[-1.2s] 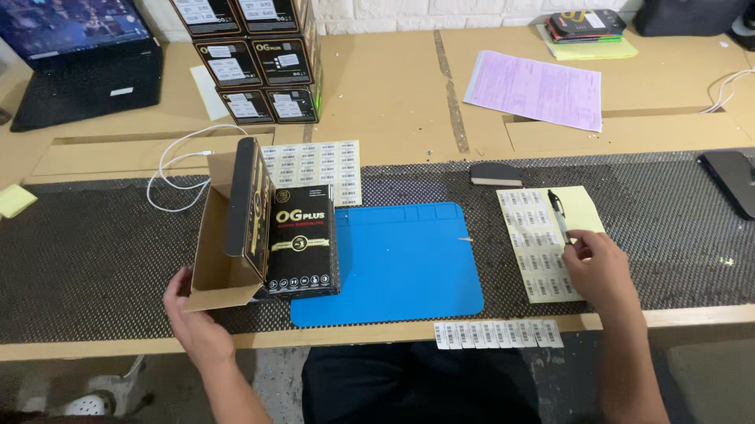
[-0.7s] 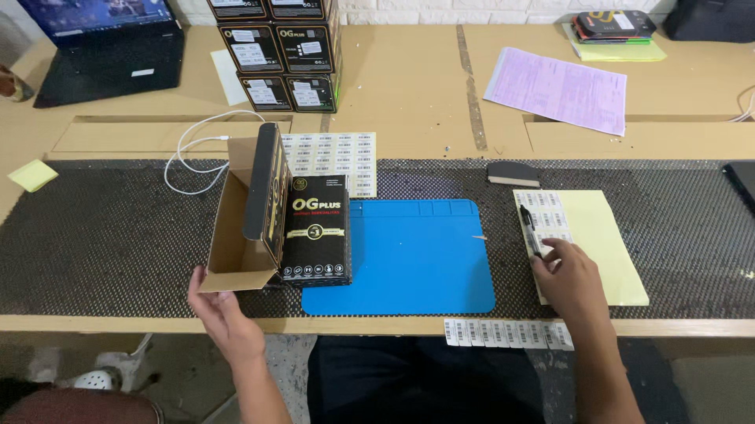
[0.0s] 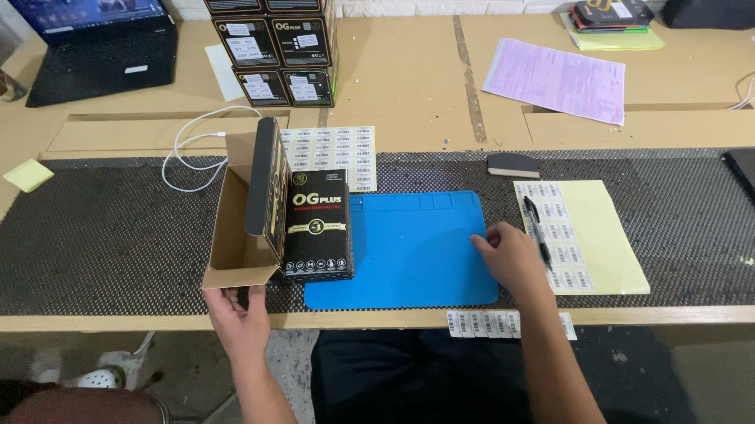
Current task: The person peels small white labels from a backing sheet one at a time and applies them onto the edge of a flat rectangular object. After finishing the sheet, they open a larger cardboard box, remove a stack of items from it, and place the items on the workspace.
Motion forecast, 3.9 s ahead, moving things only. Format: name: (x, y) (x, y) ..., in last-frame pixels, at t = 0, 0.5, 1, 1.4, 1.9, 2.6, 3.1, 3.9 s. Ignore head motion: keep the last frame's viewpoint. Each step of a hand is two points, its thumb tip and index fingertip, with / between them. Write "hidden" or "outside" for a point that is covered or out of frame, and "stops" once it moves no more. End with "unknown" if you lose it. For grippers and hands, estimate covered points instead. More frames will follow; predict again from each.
blue silicone mat: (400, 250) (403, 247) (414, 246) (425, 246) (419, 251) stops
stack of black OG Plus packs: (317, 224) (318, 223) (330, 222) (344, 223) (345, 223) (338, 224) (322, 223) (324, 225)
left hand: (258, 281)/(220, 258) (258, 279)/(222, 256) (257, 280)/(224, 258) (258, 279)/(224, 258) (212, 279)/(205, 249) (208, 264)/(222, 239) (207, 265)/(221, 241) (205, 268)/(227, 240)
right hand: (473, 237)/(485, 241) (478, 232)/(494, 245) (491, 223)/(504, 238) (506, 221)/(497, 227) (409, 222)/(415, 214) (362, 211)/(371, 206) (373, 212)/(366, 208) (352, 243)/(365, 214)

